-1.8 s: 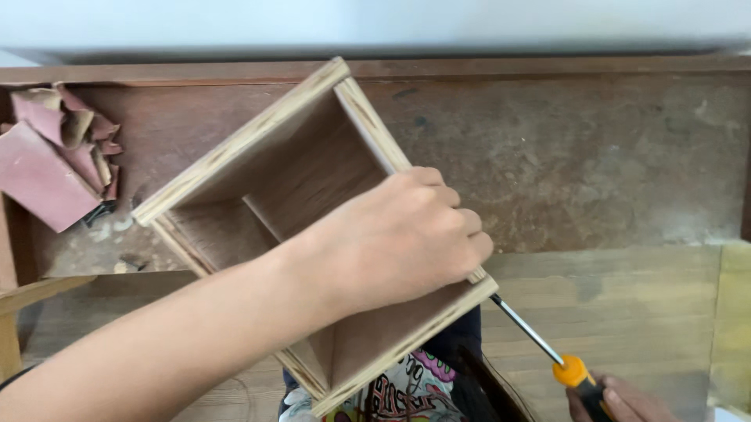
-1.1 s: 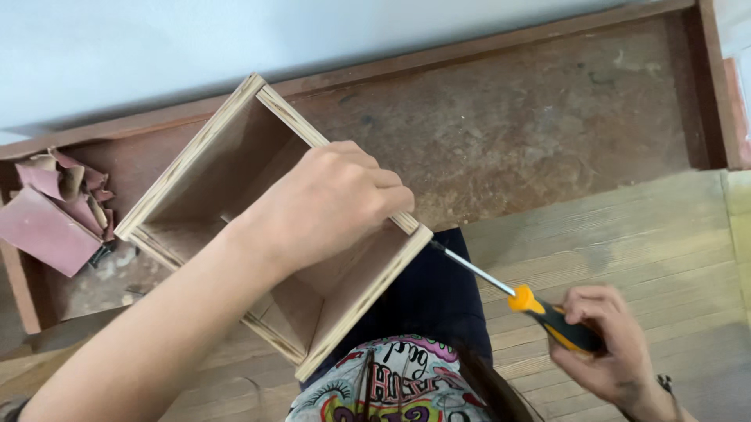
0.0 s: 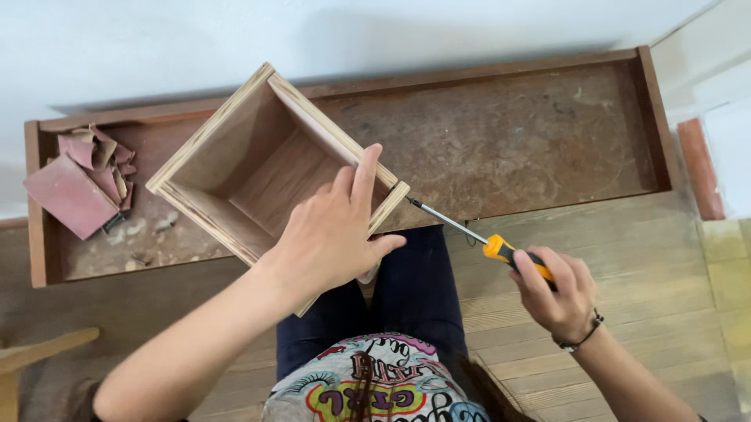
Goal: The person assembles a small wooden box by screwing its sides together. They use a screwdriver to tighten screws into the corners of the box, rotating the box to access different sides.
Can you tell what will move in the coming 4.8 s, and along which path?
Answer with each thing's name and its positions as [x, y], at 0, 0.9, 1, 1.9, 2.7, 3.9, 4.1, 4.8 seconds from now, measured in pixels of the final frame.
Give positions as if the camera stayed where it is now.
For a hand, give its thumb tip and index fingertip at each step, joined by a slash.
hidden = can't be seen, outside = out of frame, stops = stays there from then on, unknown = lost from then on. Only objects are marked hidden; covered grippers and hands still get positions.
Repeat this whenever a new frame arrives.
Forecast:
small plywood box: [277, 188] [273, 180] [273, 179] [276, 166] [275, 159] [264, 160] [263, 159] [271, 151]
yellow and black screwdriver: [495, 246] [499, 221] [496, 220] [487, 236] [473, 266] [416, 298] stops
small dark screw: [411, 200] [407, 181] [408, 178] [407, 186] [401, 203] [376, 220] stops
left hand: [404, 239]/[375, 146] [368, 217]/[371, 136] [368, 217]/[371, 138] [366, 222]/[379, 144] [373, 224]/[382, 172] [321, 233]/[365, 205] [318, 231]/[364, 203] [322, 220]/[361, 184]
right hand: [511, 273]/[518, 256] [521, 253]/[528, 228] [536, 229]/[520, 223] [526, 236]/[490, 243] [487, 289]/[488, 287] [413, 330]/[432, 310] [427, 329]/[436, 315] [415, 336]/[421, 291]

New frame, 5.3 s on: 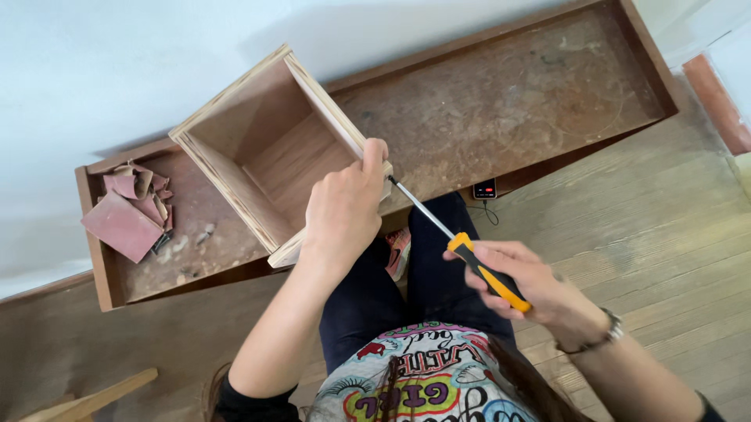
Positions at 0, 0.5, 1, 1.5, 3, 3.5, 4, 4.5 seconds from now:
small plywood box: [282, 156] [282, 154] [289, 152] [282, 154] [281, 154] [270, 160] [291, 182] [292, 171]
yellow and black screwdriver: [459, 243] [451, 244] [468, 233] [455, 241] [449, 238] [469, 224] [453, 230] [455, 232]
left hand: [356, 200]/[378, 166] [356, 199]/[375, 164] [359, 203]/[380, 165] [359, 200]/[376, 163] [357, 198]/[378, 161] [352, 193]/[371, 155] [355, 243]/[378, 225] [253, 238]/[268, 225]
right hand: [477, 251]/[451, 248] [467, 276]/[463, 246] [491, 236]/[464, 239] [462, 265]/[471, 237] [467, 238]/[442, 261] [478, 234]/[460, 249] [440, 246]/[441, 260] [443, 243]/[445, 250]

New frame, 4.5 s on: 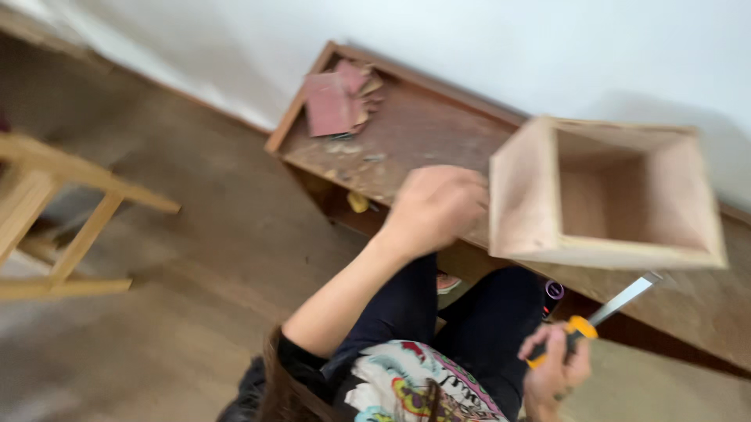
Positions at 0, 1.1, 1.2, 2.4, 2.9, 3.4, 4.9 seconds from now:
small plywood box: [601, 193] [601, 193] [601, 193] [724, 270] [727, 292] [708, 279] [673, 226]
yellow and black screwdriver: [580, 328] [614, 355] [620, 354] outside outside outside [700, 204]
small dark screw: hidden hidden hidden [677, 354] [729, 300] [741, 276] [641, 168]
left hand: [470, 195]/[482, 195] [529, 326]/[519, 332] [537, 336]/[531, 344] [665, 315]/[623, 268] [713, 259]/[649, 242] [699, 247]/[637, 241] [681, 123]/[707, 124]
right hand: [558, 326]/[554, 332] [543, 333]/[570, 348] [550, 345]/[574, 354] [679, 359]/[714, 388] [741, 301]/outside [713, 275]/outside [644, 264]/[687, 234]

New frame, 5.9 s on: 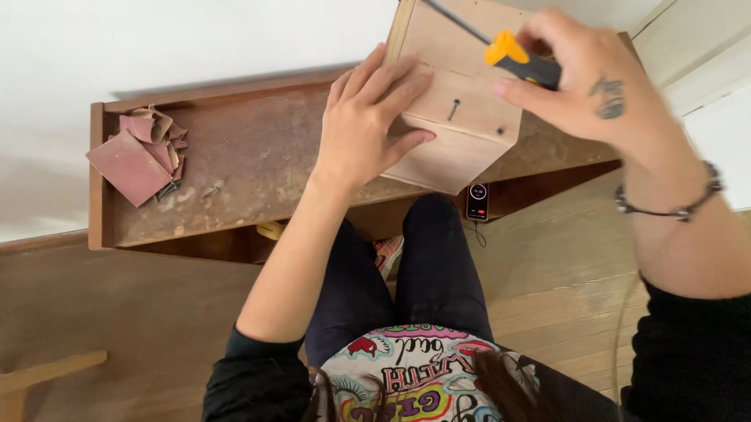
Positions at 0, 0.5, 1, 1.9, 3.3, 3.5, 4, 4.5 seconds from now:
small plywood box: [452, 100] [457, 79] stops
yellow and black screwdriver: [505, 49] [528, 25] outside outside outside outside stops
small dark screw: [454, 109] [458, 101] [463, 93] [478, 86] [488, 84] [486, 84] [491, 79] [486, 81]
left hand: [436, 132]/[428, 75] [474, 99]/[474, 76] [466, 106]/[479, 63] [465, 104]/[476, 43] [493, 78]/[508, 71] [491, 63]/[500, 74] [491, 71]/[502, 70] [489, 70]/[497, 65]

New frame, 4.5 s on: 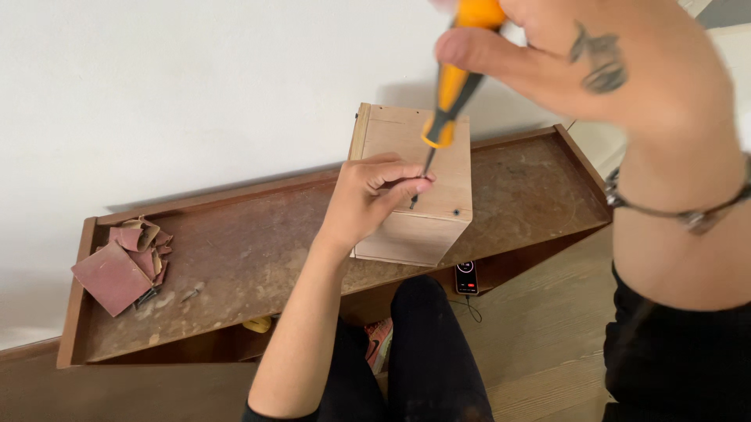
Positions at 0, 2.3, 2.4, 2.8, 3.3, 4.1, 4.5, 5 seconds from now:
yellow and black screwdriver: [438, 131] [436, 149] [430, 151] [430, 151] [455, 120] [445, 127] [440, 131] [447, 135]
left hand: [426, 185]/[432, 179] [485, 180]/[421, 181] [475, 193]/[413, 179] [466, 170]/[465, 94] [509, 154]/[456, 149] [482, 162]/[445, 144] [476, 170]/[447, 164] [465, 182]/[435, 151]
right hand: [445, 41]/[475, 49] [372, 116]/[434, 102] [372, 121]/[420, 113] outside/[421, 53] [474, 11]/[459, 74] [402, 66]/[446, 79] outside/[442, 80] [445, 93]/[454, 105]

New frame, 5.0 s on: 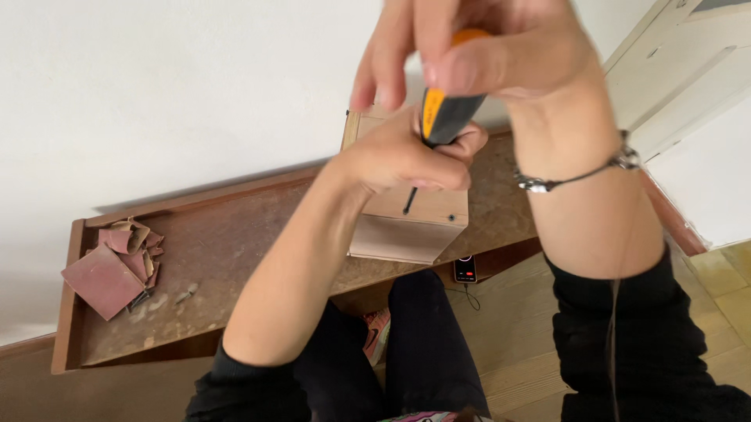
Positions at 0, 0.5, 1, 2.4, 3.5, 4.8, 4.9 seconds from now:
yellow and black screwdriver: [439, 131] [438, 71] [447, 124] [453, 187] [440, 166] [437, 160] [434, 151]
left hand: [459, 178]/[427, 146] [470, 143]/[467, 152] [477, 175]/[444, 152] [447, 235]/[444, 201] [493, 191]/[459, 172] [477, 177]/[453, 167] [473, 187]/[442, 173]
right hand: [432, 91]/[444, 102] [396, 23]/[436, 3] outside/[454, 52] [478, 174]/[433, 183] [451, 127]/[440, 79] [430, 65]/[463, 107] [416, 18]/[442, 83]

